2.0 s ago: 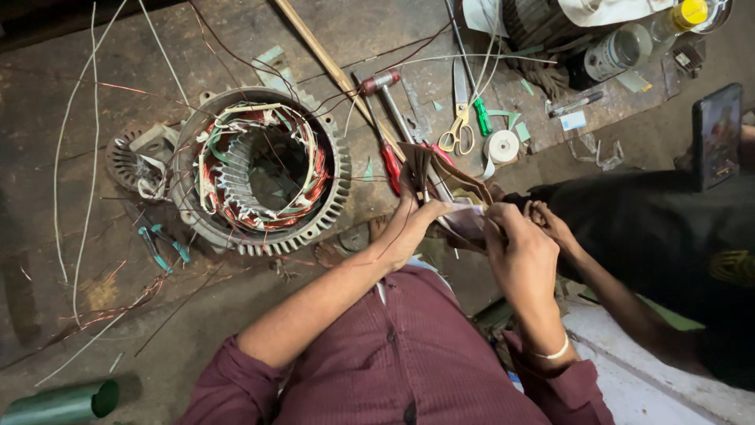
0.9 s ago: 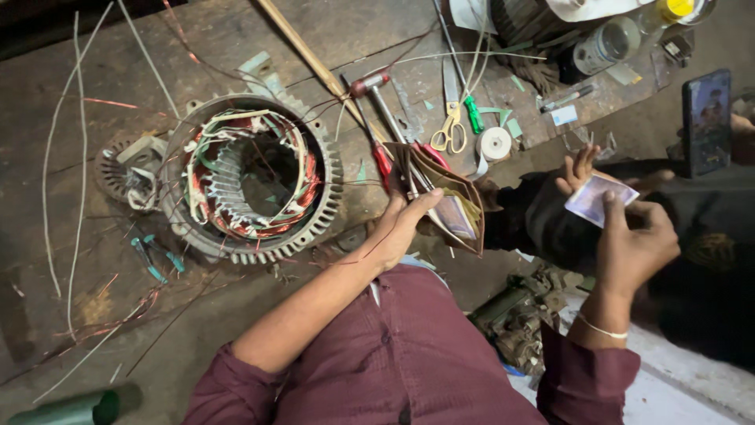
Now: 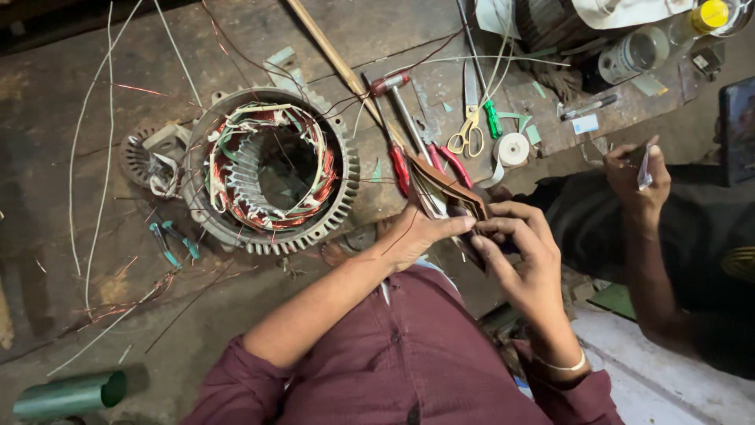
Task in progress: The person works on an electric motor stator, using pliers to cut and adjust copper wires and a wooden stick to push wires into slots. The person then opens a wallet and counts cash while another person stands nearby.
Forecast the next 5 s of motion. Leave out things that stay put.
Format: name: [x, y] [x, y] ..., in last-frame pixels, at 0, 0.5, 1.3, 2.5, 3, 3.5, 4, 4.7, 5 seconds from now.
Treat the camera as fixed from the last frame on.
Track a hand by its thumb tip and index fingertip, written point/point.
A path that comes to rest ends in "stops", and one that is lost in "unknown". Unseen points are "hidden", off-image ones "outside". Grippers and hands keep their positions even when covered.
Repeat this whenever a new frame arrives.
left hand: [466, 226]/[471, 202] [459, 230]/[430, 156] [456, 231]/[428, 156] [460, 235]/[455, 186] [456, 230]/[437, 173] [454, 227]/[453, 191] [458, 231]/[457, 195] [456, 233]/[445, 183] [452, 229]/[441, 183]
right hand: [477, 239]/[484, 222] [490, 237]/[487, 215] [486, 231]/[488, 220] [471, 244]/[475, 233] [475, 241]/[479, 224] [475, 254]/[486, 241] [469, 247]/[475, 236] [474, 245]/[476, 225] [466, 248]/[472, 234]

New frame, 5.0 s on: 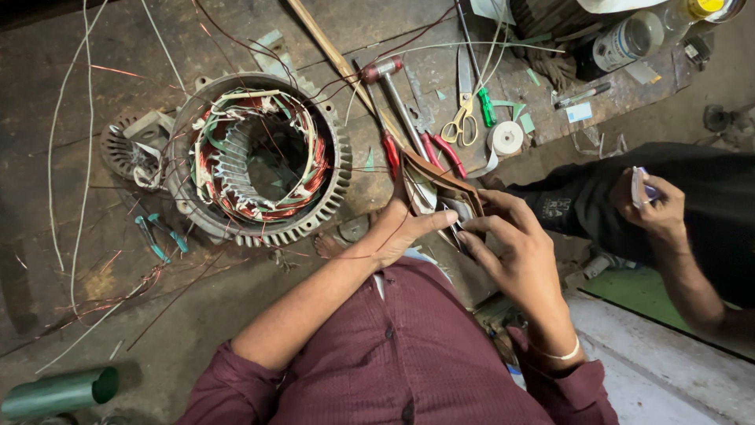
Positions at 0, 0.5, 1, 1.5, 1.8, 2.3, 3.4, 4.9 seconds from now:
brown leather wallet: [441, 195] [442, 195] [443, 183] [461, 177] [481, 170] [481, 171] [503, 172] [485, 176]
left hand: [450, 219]/[438, 173] [448, 217]/[423, 155] [455, 202]/[445, 161] [473, 185]/[458, 149] [487, 182]/[488, 158] [491, 181]/[479, 147] [501, 183]/[475, 140] [486, 178]/[468, 141]
right hand: [463, 239]/[470, 224] [475, 226]/[478, 214] [464, 228]/[486, 193] [514, 209]/[538, 169] [522, 211]/[542, 175] [550, 195]/[553, 172] [534, 210]/[552, 183] [620, 195]/[635, 177]

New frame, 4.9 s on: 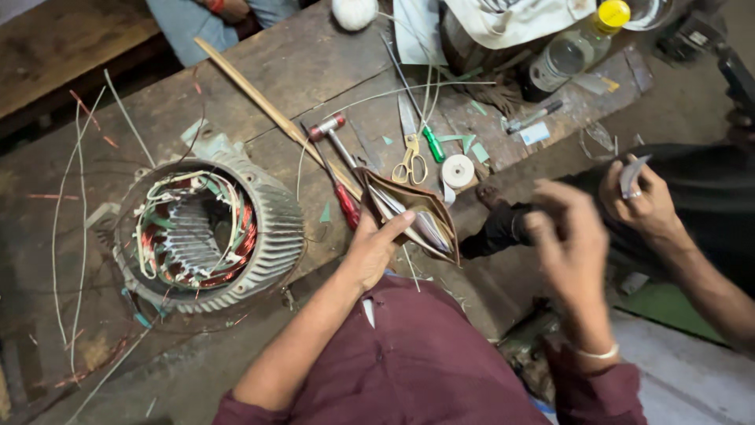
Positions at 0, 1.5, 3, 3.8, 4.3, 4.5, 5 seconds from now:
brown leather wallet: [413, 215] [401, 236] [414, 210] [402, 208] [401, 204] stops
folded purple banknote: [632, 176] [632, 176] [525, 270] [436, 221] [419, 224] [419, 223] hidden
left hand: [409, 218]/[395, 185] [403, 242]/[384, 199] [408, 208]/[387, 179] [406, 213]/[384, 178] [410, 212]/[383, 178] [407, 211]/[385, 177] [413, 210]/[393, 178]
right hand: [536, 217]/[546, 197] [434, 281]/[433, 264] [542, 246]/[544, 235] [451, 232]/[448, 205] [430, 244]/[438, 223] [421, 242]/[430, 225] [415, 247]/[416, 232]

